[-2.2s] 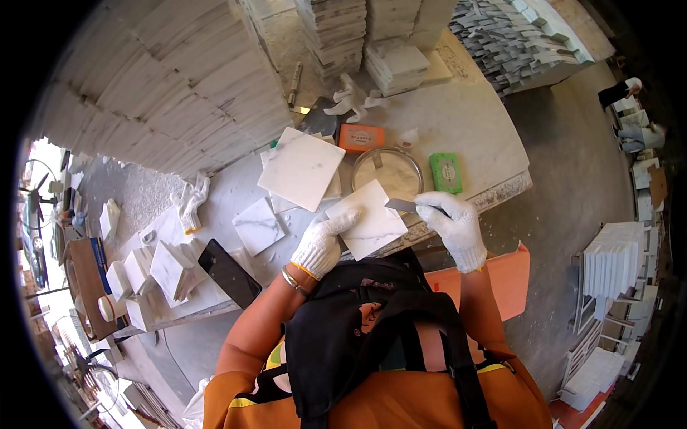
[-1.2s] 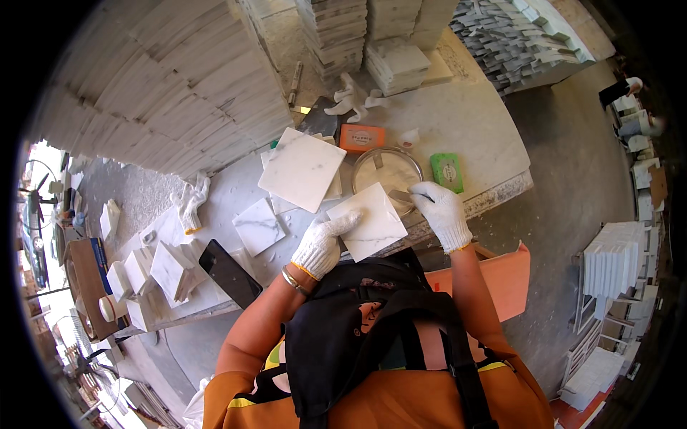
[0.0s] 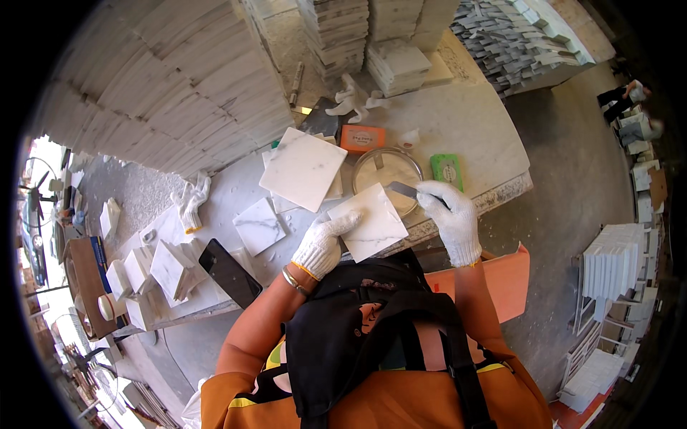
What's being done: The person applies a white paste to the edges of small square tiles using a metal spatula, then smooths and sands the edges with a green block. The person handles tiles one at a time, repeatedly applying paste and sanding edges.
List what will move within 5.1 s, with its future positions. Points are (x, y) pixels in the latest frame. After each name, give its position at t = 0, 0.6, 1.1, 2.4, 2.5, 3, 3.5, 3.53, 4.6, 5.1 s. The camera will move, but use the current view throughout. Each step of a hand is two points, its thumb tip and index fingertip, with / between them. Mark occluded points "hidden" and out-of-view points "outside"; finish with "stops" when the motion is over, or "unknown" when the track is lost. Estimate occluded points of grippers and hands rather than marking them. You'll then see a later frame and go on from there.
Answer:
small translucent glue bottle: (409, 139) (409, 139) (409, 139) (409, 139) (409, 139) (440, 184) (441, 216) stops
right hand: (422, 198)/(421, 188) (415, 196)/(412, 186) (416, 190)/(413, 181) (414, 149)/(426, 127) (405, 145)/(414, 127) (434, 200)/(433, 179) (435, 229)/(434, 209) stops

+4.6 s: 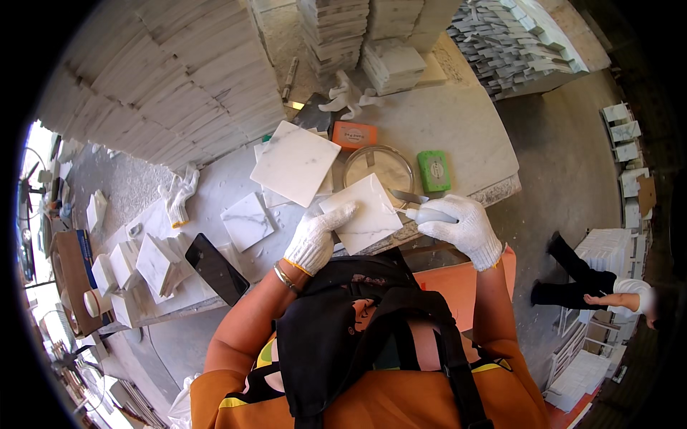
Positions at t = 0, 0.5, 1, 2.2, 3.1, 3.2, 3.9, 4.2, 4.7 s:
small translucent glue bottle: (432, 217) (431, 215) (430, 213) (428, 208) (426, 200) (426, 199) (423, 193) stops

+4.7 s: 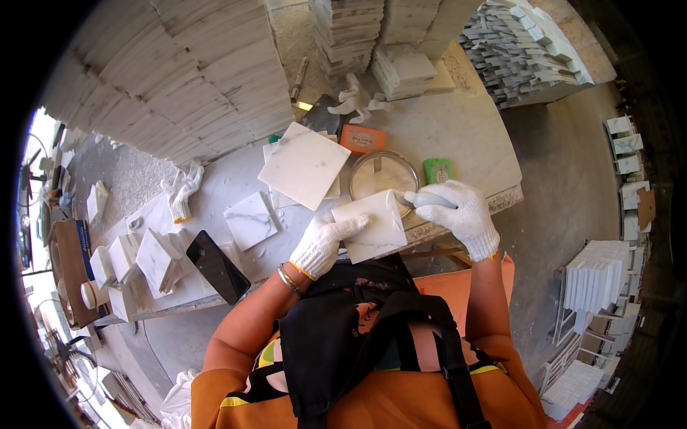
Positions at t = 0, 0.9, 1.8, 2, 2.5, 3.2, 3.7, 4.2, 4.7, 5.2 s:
white square marble tile: (370, 226) (364, 221) (368, 211) (368, 202) (366, 199) (365, 197) (376, 203) (311, 176) (311, 172) (316, 179)
flat metal spatula: (403, 199) (403, 199) (421, 188) (414, 186) (417, 173) (417, 181) (427, 184) (418, 203) (404, 179) (335, 142)
small translucent glue bottle: (429, 199) (411, 132) stops
left hand: (362, 219)/(365, 209) (356, 217)/(357, 206) (363, 218)/(356, 202) (366, 216)/(356, 193) (368, 214)/(356, 192) (364, 213)/(354, 189) (375, 224)/(366, 196) (299, 160)/(289, 132) (310, 171)/(290, 118) (314, 223)/(303, 140)
right hand: (425, 212)/(420, 196) (405, 142)/(408, 131) (423, 193)/(421, 184) (416, 189)/(414, 181) (427, 183)/(424, 173) (428, 189)/(422, 183) (432, 194)/(434, 180) (429, 212)/(430, 204) (422, 192)/(418, 176) (364, 141)/(351, 134)

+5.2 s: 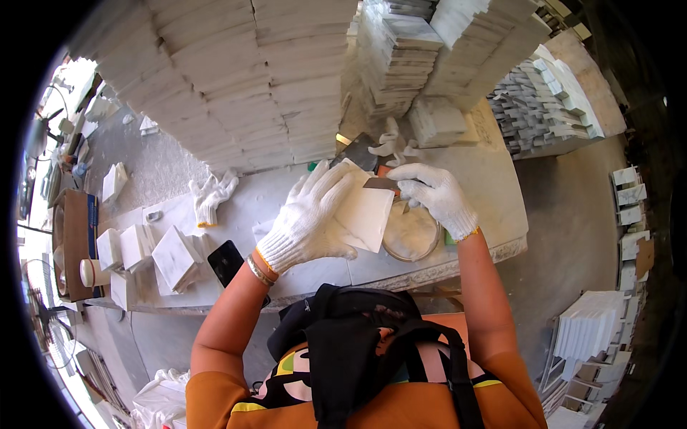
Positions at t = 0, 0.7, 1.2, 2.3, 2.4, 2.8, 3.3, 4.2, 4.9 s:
white square marble tile: (356, 213) (359, 217) (355, 216) (354, 216) (354, 213) (353, 217) (379, 263) (360, 220) (351, 227)
flat metal spatula: (385, 184) (384, 192) (378, 223) (373, 232) (380, 203) (373, 228) (427, 211) (382, 194) (364, 228)
left hand: (346, 252)/(351, 176) (348, 250)/(351, 180) (348, 248)/(349, 176) (351, 243)/(353, 176) (347, 246)/(349, 178) (346, 252)/(348, 178) (387, 315)/(412, 266) (361, 257)/(348, 197) (363, 254)/(349, 197)
right hand: (403, 186)/(393, 178) (404, 202)/(396, 192) (400, 236)/(393, 220) (393, 233)/(390, 220) (394, 215)/(391, 199) (387, 234)/(381, 222) (433, 225)/(429, 205) (400, 194)/(389, 184) (391, 227)/(381, 212)

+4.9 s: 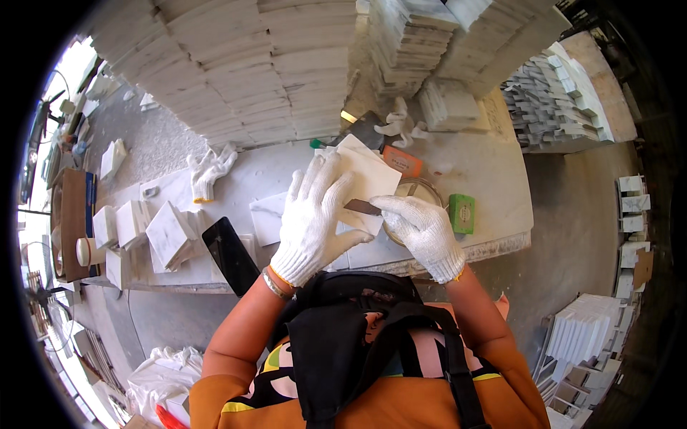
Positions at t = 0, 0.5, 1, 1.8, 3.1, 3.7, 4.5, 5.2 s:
white square marble tile: (352, 207) (355, 203) (356, 194) (355, 184) (346, 185) (403, 146) (368, 182) (367, 184)
flat metal spatula: (366, 208) (378, 189) (420, 212) (429, 202) hidden (424, 245) (425, 237) (439, 226)
left hand: (363, 236)/(352, 175) (362, 236)/(352, 173) (360, 232)/(363, 179) (343, 199)/(337, 155) (325, 185)/(325, 158) (317, 172)/(307, 137) (352, 171)/(347, 143) (345, 226)/(365, 149)
right hand: (394, 209)/(384, 192) (394, 206)/(388, 190) (428, 229)/(428, 201) (436, 214)/(437, 197) (360, 207)/(333, 170) (410, 147)/(400, 118) (431, 237)/(443, 234) (445, 232)/(446, 227)

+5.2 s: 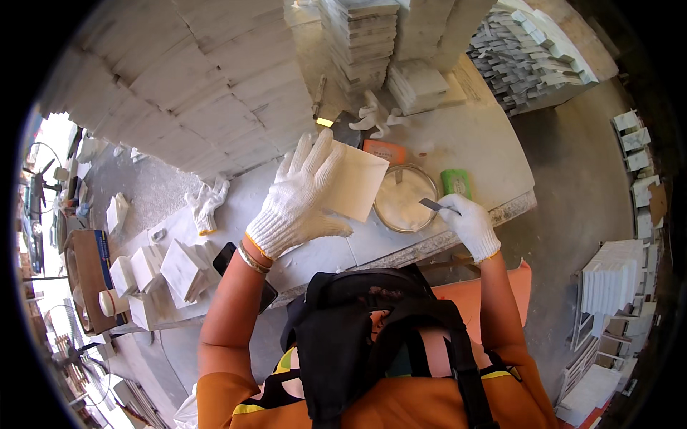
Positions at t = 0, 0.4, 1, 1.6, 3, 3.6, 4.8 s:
white square marble tile: (349, 182) (347, 183) (390, 197) (388, 197) (387, 199) (412, 197) (345, 195)
flat metal spatula: (436, 206) (436, 210) (426, 197) (431, 192) (415, 193) (436, 194) (357, 158)
left hand: (339, 226)/(338, 149) (323, 214)/(347, 143) (373, 223)/(398, 179) (376, 218)/(370, 185) (373, 223)/(368, 183) (392, 216)/(394, 178) (334, 235)/(334, 146)
right hand: (443, 211)/(443, 206) (437, 213)/(436, 210) (428, 202)/(421, 201) (439, 197)/(437, 190) (420, 197)/(416, 189) (445, 201)/(442, 190) (375, 161)/(361, 149)

